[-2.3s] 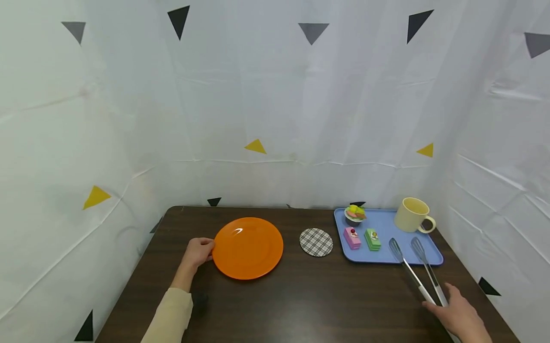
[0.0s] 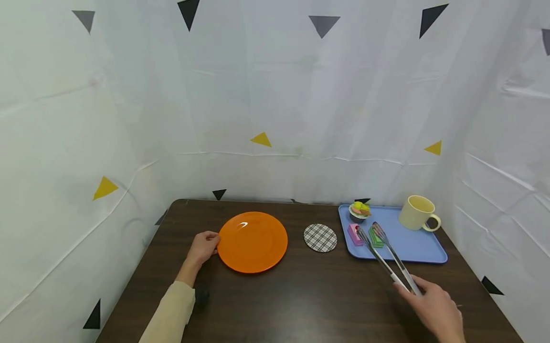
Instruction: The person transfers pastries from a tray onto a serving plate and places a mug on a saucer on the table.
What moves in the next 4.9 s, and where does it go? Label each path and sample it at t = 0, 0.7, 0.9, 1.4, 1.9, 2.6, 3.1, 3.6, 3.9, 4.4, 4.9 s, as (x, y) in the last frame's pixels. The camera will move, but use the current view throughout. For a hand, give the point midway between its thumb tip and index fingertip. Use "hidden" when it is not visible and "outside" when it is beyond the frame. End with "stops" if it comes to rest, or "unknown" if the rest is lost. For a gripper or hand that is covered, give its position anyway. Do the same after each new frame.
metal tongs with white grips: (391, 262) (381, 264) (380, 265) (379, 265) (381, 267) (359, 250) (326, 240) (285, 242) (275, 243) (269, 244) (270, 245)
pink cake slice: (356, 234) (356, 234) (356, 234) (356, 234) (357, 234) (335, 215) (299, 206) (259, 215) (248, 218) (242, 222) (243, 223)
right hand: (400, 275) (388, 277) (387, 278) (387, 279) (387, 279) (367, 259) (331, 248) (295, 250) (283, 250) (279, 251) (280, 256)

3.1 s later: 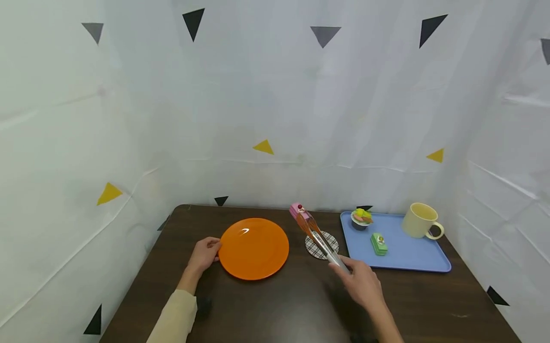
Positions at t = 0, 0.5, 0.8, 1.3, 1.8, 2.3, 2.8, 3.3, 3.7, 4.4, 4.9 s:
metal tongs with white grips: (326, 246) (287, 248) (277, 249) (272, 250) (273, 251) (273, 251) (277, 250) (289, 250) (314, 248) (362, 257) (393, 263)
pink cake slice: (300, 212) (260, 221) (249, 224) (243, 228) stops
right hand: (332, 255) (296, 256) (284, 256) (280, 258) (281, 262) (281, 262) (288, 261) (300, 261) (322, 260) (365, 268) (395, 275)

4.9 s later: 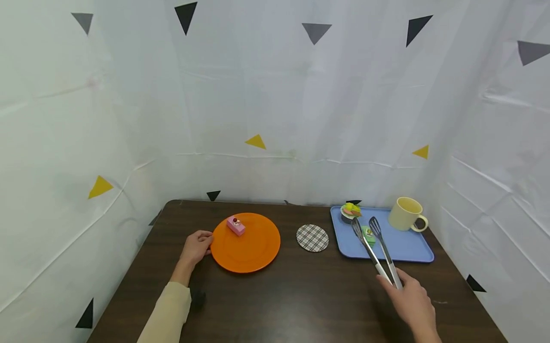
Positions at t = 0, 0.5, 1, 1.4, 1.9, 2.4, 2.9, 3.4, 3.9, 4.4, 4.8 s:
metal tongs with white grips: (380, 254) (387, 264) (385, 265) (384, 264) (383, 263) (382, 262) (382, 263) (372, 250) (351, 246) (328, 241) (311, 239)
green cake slice: (368, 235) (368, 235) (368, 235) (367, 236) (366, 236) (366, 235) (365, 234) (355, 221) (333, 216) (309, 212) (291, 211)
right hand: (382, 265) (388, 275) (387, 275) (386, 278) (386, 277) (386, 277) (386, 277) (378, 264) (357, 257) (333, 251) (316, 249)

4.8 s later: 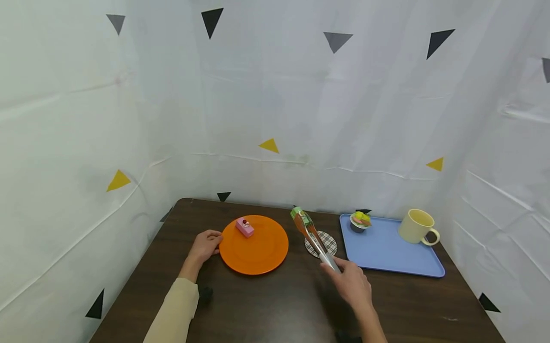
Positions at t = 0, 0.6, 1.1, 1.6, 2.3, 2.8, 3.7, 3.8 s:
metal tongs with white grips: (320, 245) (303, 245) (291, 247) (286, 250) (285, 250) (286, 251) (332, 258) (336, 258)
green cake slice: (301, 215) (282, 217) (270, 221) (264, 226) stops
right hand: (324, 255) (309, 253) (298, 255) (292, 257) (293, 258) (296, 259) (337, 264) (341, 264)

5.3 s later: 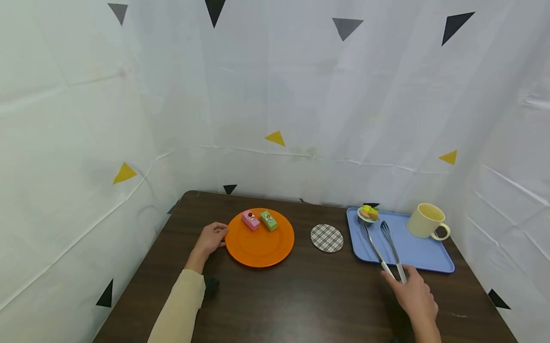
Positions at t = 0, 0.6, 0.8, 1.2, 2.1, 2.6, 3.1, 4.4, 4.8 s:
metal tongs with white grips: (386, 253) (385, 245) (384, 243) (382, 239) (383, 238) (378, 238) (356, 233) (294, 254) (286, 253)
fruit-topped cupcake: (368, 214) (368, 214) (368, 214) (368, 214) (369, 214) (364, 213) (340, 208) (273, 230) (266, 229)
right hand: (390, 264) (389, 255) (388, 252) (385, 248) (386, 246) (382, 247) (364, 243) (305, 260) (297, 260)

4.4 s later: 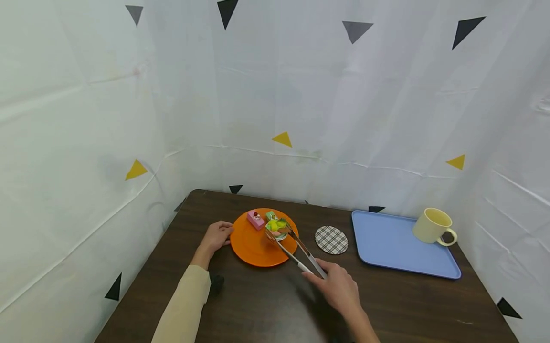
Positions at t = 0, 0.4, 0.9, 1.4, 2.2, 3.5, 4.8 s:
metal tongs with white grips: (298, 254) (290, 253) (287, 252) (286, 253) (289, 258) (305, 269) (390, 273)
fruit-topped cupcake: (278, 230) (270, 229) (268, 231) stops
right hand: (309, 260) (301, 261) (298, 260) (297, 262) (302, 268) (316, 281) (393, 287)

